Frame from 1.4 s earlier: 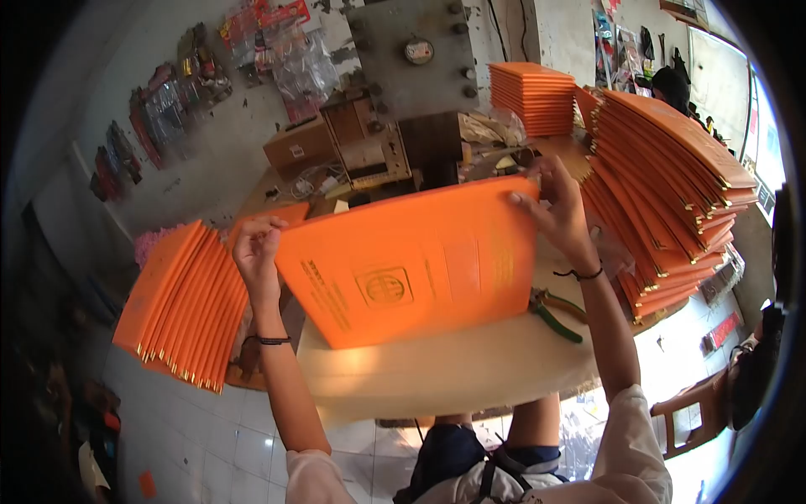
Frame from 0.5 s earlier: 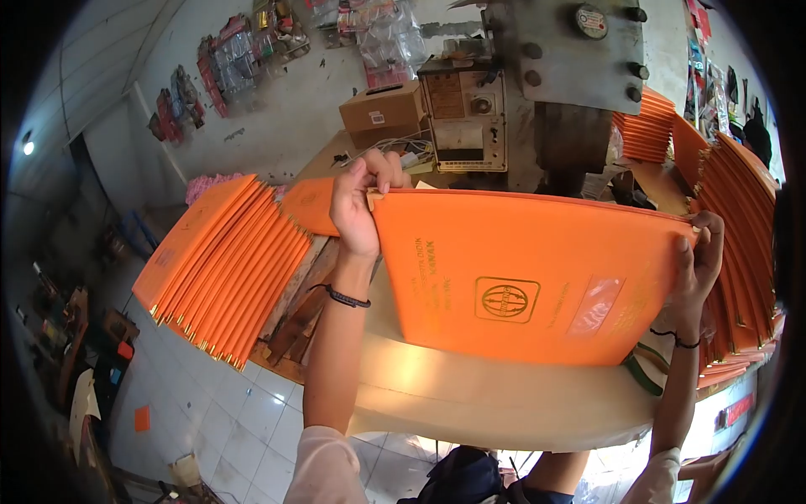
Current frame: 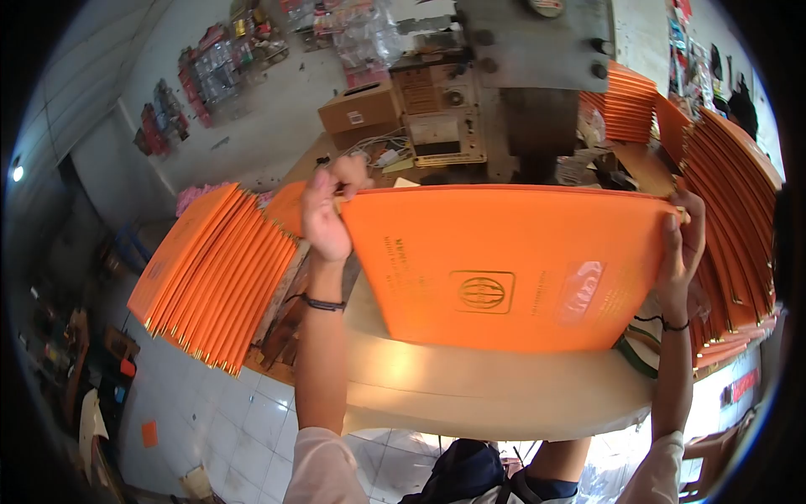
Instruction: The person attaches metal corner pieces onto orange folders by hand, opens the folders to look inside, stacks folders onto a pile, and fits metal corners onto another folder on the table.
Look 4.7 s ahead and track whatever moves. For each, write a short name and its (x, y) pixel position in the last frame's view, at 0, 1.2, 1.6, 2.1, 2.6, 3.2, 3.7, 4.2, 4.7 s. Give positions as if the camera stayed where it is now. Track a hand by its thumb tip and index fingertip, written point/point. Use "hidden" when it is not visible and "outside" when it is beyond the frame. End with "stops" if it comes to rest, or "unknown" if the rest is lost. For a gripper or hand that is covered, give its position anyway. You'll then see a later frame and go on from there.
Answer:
orange folder with gold emblem: (504, 267) (556, 256) (537, 259) (509, 264) (505, 265) (500, 282) (491, 276) (545, 260) (561, 254)
left hand: (314, 172)/(340, 200) (330, 162)/(346, 192) (321, 159)/(335, 199) (303, 160)/(334, 199) (308, 163)/(335, 202) (277, 189)/(321, 227) (290, 173)/(322, 223) (307, 160)/(331, 213) (305, 159)/(331, 210)
right hand: (670, 215)/(670, 198) (659, 219)/(671, 193) (664, 215)/(674, 191) (666, 212)/(674, 187) (665, 210)/(673, 186) (687, 251)/(693, 234) (675, 223)/(682, 222) (684, 173)/(677, 200) (689, 182)/(675, 202)

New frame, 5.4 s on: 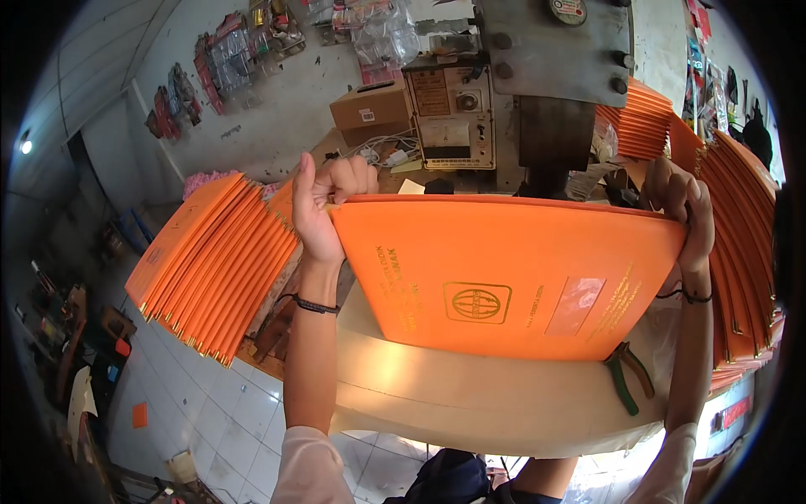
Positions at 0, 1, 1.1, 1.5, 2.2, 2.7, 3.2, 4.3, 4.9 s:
orange folder with gold emblem: (501, 277) (518, 277) (519, 278) (514, 274) (521, 276) (545, 271) (554, 268) (515, 274) (511, 276)
left hand: (303, 153)/(331, 205) (293, 154)/(329, 210) (288, 156)/(330, 211) (297, 152)/(334, 199) (305, 152)/(331, 203) (323, 152)/(345, 187) (342, 189)/(334, 206) (334, 209)/(344, 199) (336, 208)/(342, 203)
right hand: (695, 178)/(684, 223) (702, 178)/(686, 226) (703, 178)/(687, 227) (698, 171)/(683, 222) (699, 171)/(685, 225) (705, 165)/(676, 211) (690, 231)/(689, 224) (682, 239)/(687, 225) (682, 226)/(692, 235)

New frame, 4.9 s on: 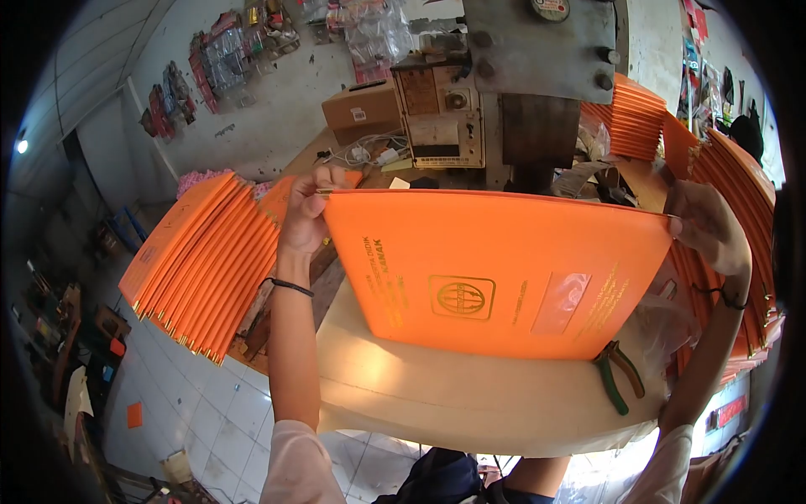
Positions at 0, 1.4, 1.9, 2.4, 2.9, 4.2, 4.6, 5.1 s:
orange folder with gold emblem: (491, 273) (516, 269) (512, 269) (514, 268) (510, 267) (523, 267) (518, 269) (491, 273)
left hand: (320, 207)/(327, 202) (362, 274)/(381, 214) (360, 274)/(383, 216) (361, 276)/(384, 214) (359, 276)/(380, 214) (364, 273)/(382, 216) (363, 272)/(379, 216) (308, 201)/(336, 184)
right hand: (670, 224)/(681, 233) (665, 245)/(659, 230) (653, 262)/(648, 227) (653, 266)/(651, 235) (649, 265)/(642, 224) (682, 234)/(673, 217) (680, 235)/(679, 226) (672, 232)/(675, 219)

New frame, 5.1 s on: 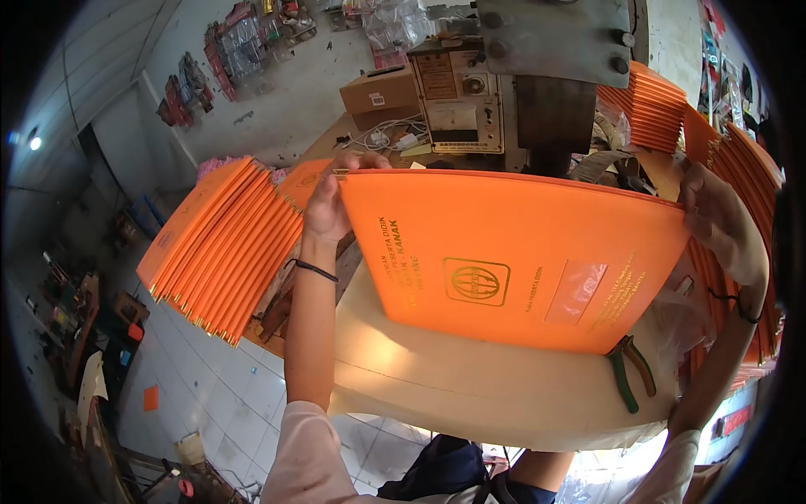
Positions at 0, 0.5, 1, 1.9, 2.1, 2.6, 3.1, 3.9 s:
orange folder with gold emblem: (504, 258) (510, 260) (513, 261) (545, 255) (560, 255) (540, 257) (499, 257) (520, 256)
left hand: (323, 184)/(350, 167) (323, 182)/(340, 184) (310, 140)/(342, 171) (308, 141)/(340, 179) (312, 141)/(338, 182) (309, 145)/(336, 183) (308, 141)/(338, 177) (310, 146)/(339, 175)
right hand: (690, 225)/(693, 212) (686, 229)/(695, 213) (660, 229)/(693, 212) (731, 182)/(697, 211) (734, 182)/(698, 214) (731, 178)/(696, 213) stops

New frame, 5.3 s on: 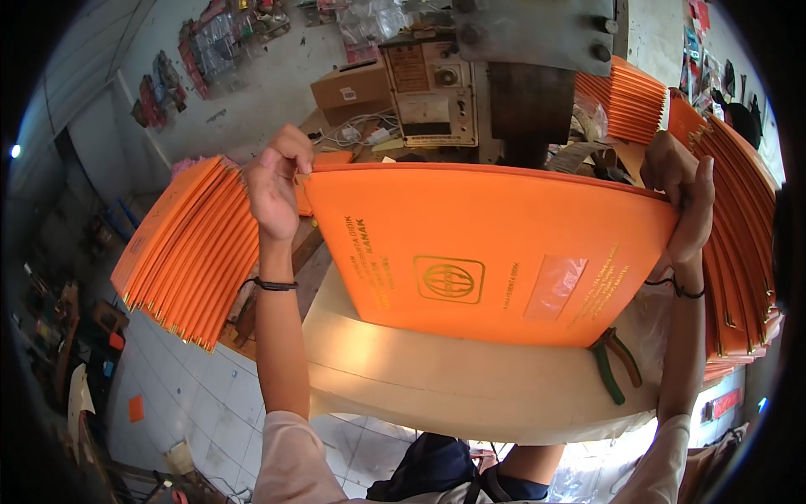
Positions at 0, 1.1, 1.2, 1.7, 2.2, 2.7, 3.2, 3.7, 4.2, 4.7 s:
orange folder with gold emblem: (481, 253) (482, 257) (484, 259) (485, 257) (485, 255) (498, 254) (519, 250) (477, 255) (472, 252) (478, 256)
left hand: (270, 152)/(299, 172) (298, 151)/(316, 164) (297, 153)/(316, 168) (290, 131)/(312, 166) (316, 152)/(311, 187) (312, 145)/(322, 178) (295, 162)/(296, 183) (303, 160)/(302, 188) (299, 161)/(305, 173) (280, 165)/(299, 177)
right hand: (707, 154)/(681, 201) (674, 204)/(679, 193) (675, 208)/(677, 193) (666, 208)/(669, 197) (671, 210)/(674, 199) (677, 199)/(678, 191) (671, 207)/(675, 205) (671, 203)/(683, 207) (670, 215)/(673, 198) (667, 220)/(660, 189)

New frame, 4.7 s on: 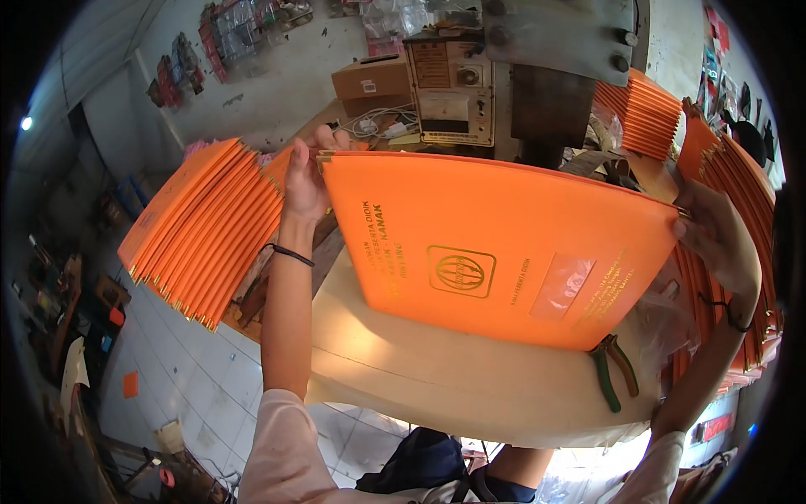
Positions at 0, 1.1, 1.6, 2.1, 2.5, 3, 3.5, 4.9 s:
orange folder with gold emblem: (491, 248) (494, 249) (498, 251) (542, 245) (519, 248) (482, 248) (477, 245) (496, 247)
left hand: (303, 146)/(319, 161) (314, 166)/(324, 153) (300, 176)/(330, 151) (301, 130)/(323, 158) (300, 122)/(327, 163) (292, 117)/(327, 162) (302, 118)/(330, 161) (298, 122)/(322, 155)
right hand: (674, 230)/(669, 200) (683, 232)/(684, 213) (681, 233)/(682, 202) (686, 231)/(683, 215) (677, 235)/(686, 223) (662, 210)/(678, 209) (668, 177)/(671, 205) (698, 182)/(676, 212)

